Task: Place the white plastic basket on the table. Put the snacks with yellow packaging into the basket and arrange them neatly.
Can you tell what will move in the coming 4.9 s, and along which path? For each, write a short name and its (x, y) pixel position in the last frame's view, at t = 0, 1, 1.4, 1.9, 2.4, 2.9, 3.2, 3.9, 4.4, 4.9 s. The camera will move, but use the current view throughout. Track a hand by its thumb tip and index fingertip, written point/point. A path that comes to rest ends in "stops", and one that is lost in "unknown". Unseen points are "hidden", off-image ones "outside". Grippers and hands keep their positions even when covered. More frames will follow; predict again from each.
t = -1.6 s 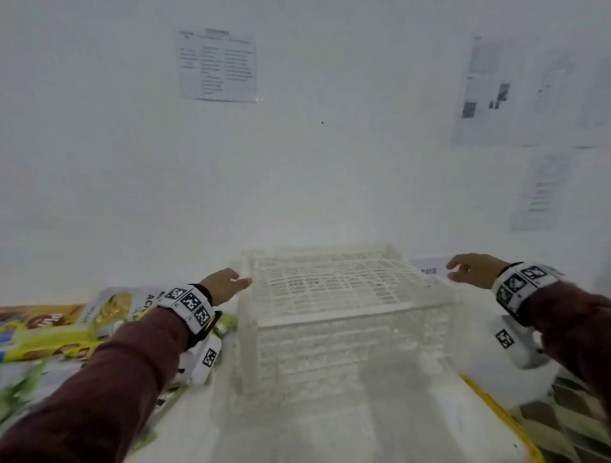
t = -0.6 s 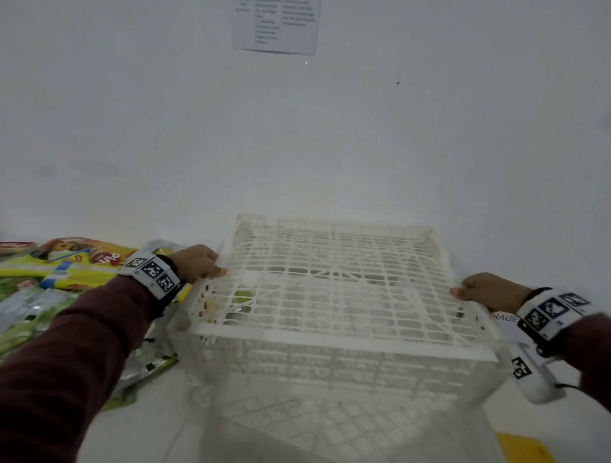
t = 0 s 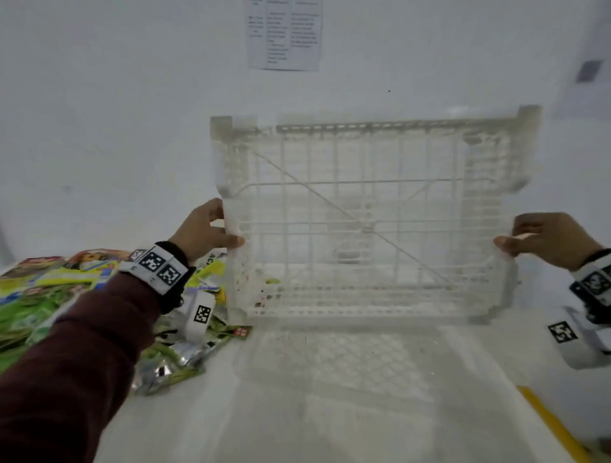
white plastic basket: (370, 220) (374, 253) (381, 233) (349, 304) (350, 309) (372, 282) stops
yellow Nabati wafer pack: hidden hidden hidden hidden hidden hidden hidden (125, 280) (125, 280) (140, 280)
yellow Nabati wafer pack: hidden hidden hidden hidden hidden hidden hidden (154, 276) (154, 276) (194, 276)
left hand: (237, 244)/(237, 219) (245, 197)/(243, 220) (246, 269)/(247, 275) (233, 368)/(227, 342) (242, 405)/(228, 371) (164, 417)/(165, 385) (53, 415)/(63, 395) (68, 349)/(83, 318) (99, 287)/(108, 274) (126, 270)/(119, 271)
right hand: (493, 241)/(507, 243) (588, 227)/(560, 241) (572, 287)/(570, 283) (521, 419)/(505, 337) (521, 448)/(503, 365) outside outside (144, 339)/(152, 297) (186, 269)/(177, 266) (211, 289)/(203, 278)

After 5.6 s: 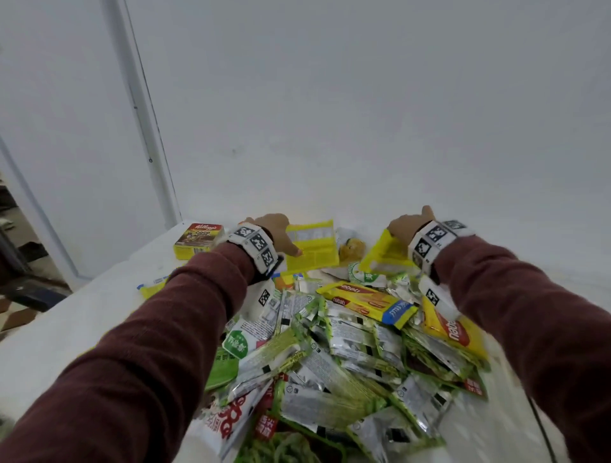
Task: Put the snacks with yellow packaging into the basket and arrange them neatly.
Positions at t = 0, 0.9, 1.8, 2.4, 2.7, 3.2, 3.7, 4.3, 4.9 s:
yellow Nabati wafer pack: (307, 248) (245, 265) (251, 198) (486, 213) outside outside (593, 438) outside outside
yellow Nabati wafer pack: (387, 253) (341, 286) (328, 240) outside outside outside outside outside outside
yellow Nabati wafer pack: hidden (323, 295) (296, 248) outside outside outside outside outside outside
left hand: (301, 248)/(283, 220) (243, 254)/(231, 256) (258, 191)/(242, 181) (519, 200)/(461, 199) outside outside outside/(558, 369) outside outside
right hand: (396, 236)/(394, 239) (349, 272)/(366, 266) (341, 235)/(349, 196) outside outside outside outside outside outside

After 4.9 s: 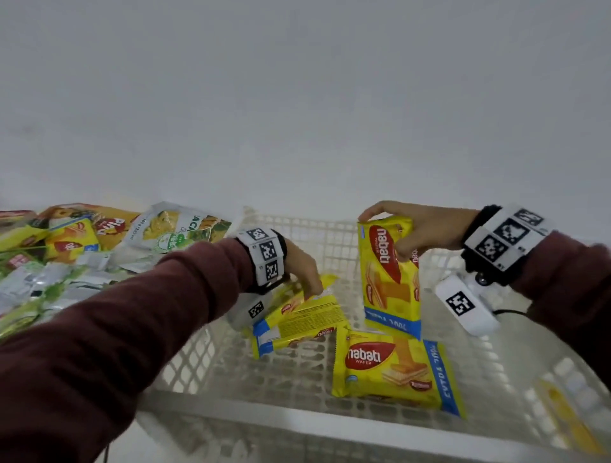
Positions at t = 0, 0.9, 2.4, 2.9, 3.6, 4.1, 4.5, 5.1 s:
yellow Nabati wafer pack: (301, 325) (305, 360) stops
yellow Nabati wafer pack: (301, 298) (294, 301) (329, 295) (331, 270) (314, 281) (310, 291) stops
yellow Nabati wafer pack: (390, 277) (396, 271) (412, 279) (413, 279) (415, 282) (415, 279) (388, 266) (375, 299)
left hand: (317, 294)/(318, 287) (316, 293)/(330, 287) (325, 312)/(344, 265) (328, 251)/(316, 221) (304, 288)/(341, 271) (291, 298)/(283, 284) (291, 291)/(291, 265) (288, 298)/(305, 264)
right hand: (401, 263)/(361, 228) (411, 261)/(387, 229) (420, 266)/(396, 226) (419, 262)/(400, 227) (422, 263)/(404, 229) (426, 267)/(402, 229) (408, 253)/(404, 221) (376, 318)/(356, 275)

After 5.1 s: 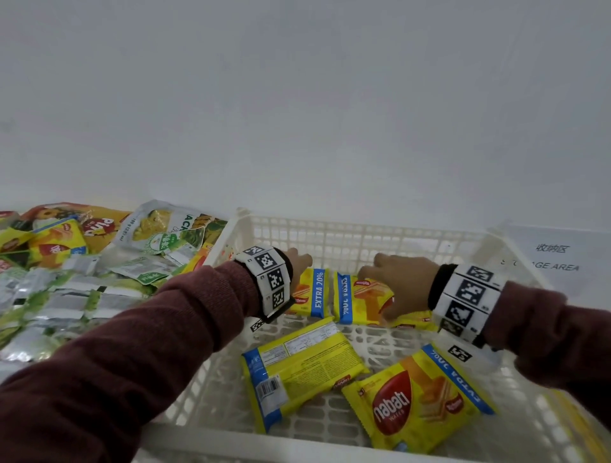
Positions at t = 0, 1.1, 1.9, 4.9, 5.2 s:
yellow Nabati wafer pack: (303, 370) (303, 370) (303, 370) (299, 349) (301, 349)
yellow Nabati wafer pack: (377, 301) (367, 325) (375, 294) stops
yellow Nabati wafer pack: (416, 399) (416, 399) (415, 400) (380, 354) (377, 349)
left hand: (286, 300)/(303, 264) (288, 308)/(303, 269) (344, 333)/(350, 289) (289, 355)/(303, 284) (293, 334)/(306, 293)
right hand: (378, 320)/(356, 275) (395, 338)/(350, 281) (406, 363)/(366, 318) (390, 389)/(346, 303) (388, 389)/(343, 308)

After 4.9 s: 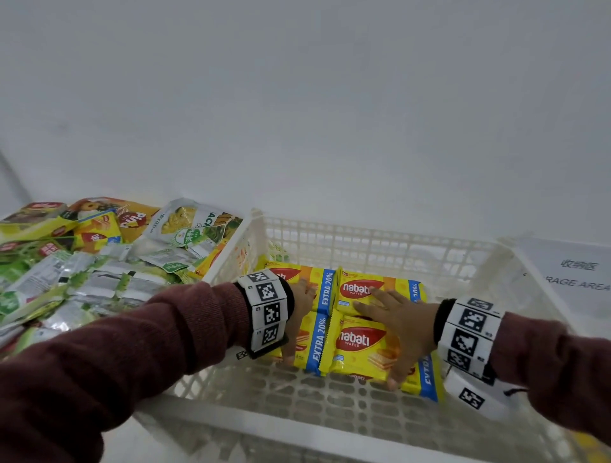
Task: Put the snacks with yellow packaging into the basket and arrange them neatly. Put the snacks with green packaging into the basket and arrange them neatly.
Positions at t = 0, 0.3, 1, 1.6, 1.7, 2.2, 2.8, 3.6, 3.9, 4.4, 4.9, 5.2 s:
yellow Nabati wafer pack: (304, 342) (305, 342) (305, 362) (312, 294) (312, 298) (325, 289) (298, 268) stops
yellow Nabati wafer pack: (384, 355) (381, 350) (378, 364) (370, 299) (369, 299) (370, 294) (388, 288) stops
bunch of green and silver snack packets: hidden hidden hidden hidden hidden hidden hidden hidden (119, 274) (84, 236) (97, 243) (102, 243)
bunch of green and silver snack packets: hidden hidden hidden hidden hidden hidden hidden hidden hidden (141, 263) (129, 281) (126, 270)
left hand: (293, 347)/(312, 282) (299, 327)/(314, 290) (289, 366)/(313, 322) (292, 311)/(307, 266) (292, 307)/(308, 268) (299, 292)/(330, 256) (307, 218)/(311, 182) (91, 310)/(125, 251) (96, 302)/(115, 269) (68, 247)/(53, 247) (89, 263)/(76, 272) (94, 274)/(82, 271)
right hand: (388, 387)/(352, 302) (387, 387)/(349, 306) (397, 398)/(351, 328) (373, 325)/(357, 274) (373, 327)/(357, 274) (377, 319)/(363, 265) unknown

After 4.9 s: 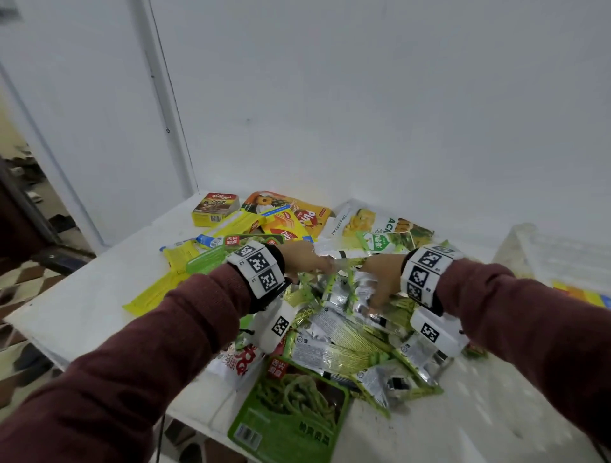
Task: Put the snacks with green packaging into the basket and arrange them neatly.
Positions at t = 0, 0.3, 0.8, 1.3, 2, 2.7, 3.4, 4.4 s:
bunch of green and silver snack packets: (339, 248) (344, 249) (319, 243) (302, 240) (311, 183) outside outside outside
bunch of green and silver snack packets: (363, 291) (368, 281) (353, 267) (342, 267) (373, 236) outside outside outside
left hand: (333, 269)/(317, 276) (339, 281)/(323, 277) (298, 268)/(289, 259) (279, 271)/(275, 259) (283, 207)/(281, 197) outside (599, 278)/outside outside
right hand: (368, 306)/(368, 293) (367, 294)/(373, 282) (358, 281)/(356, 270) (351, 286)/(353, 271) (364, 232)/(371, 222) outside outside outside

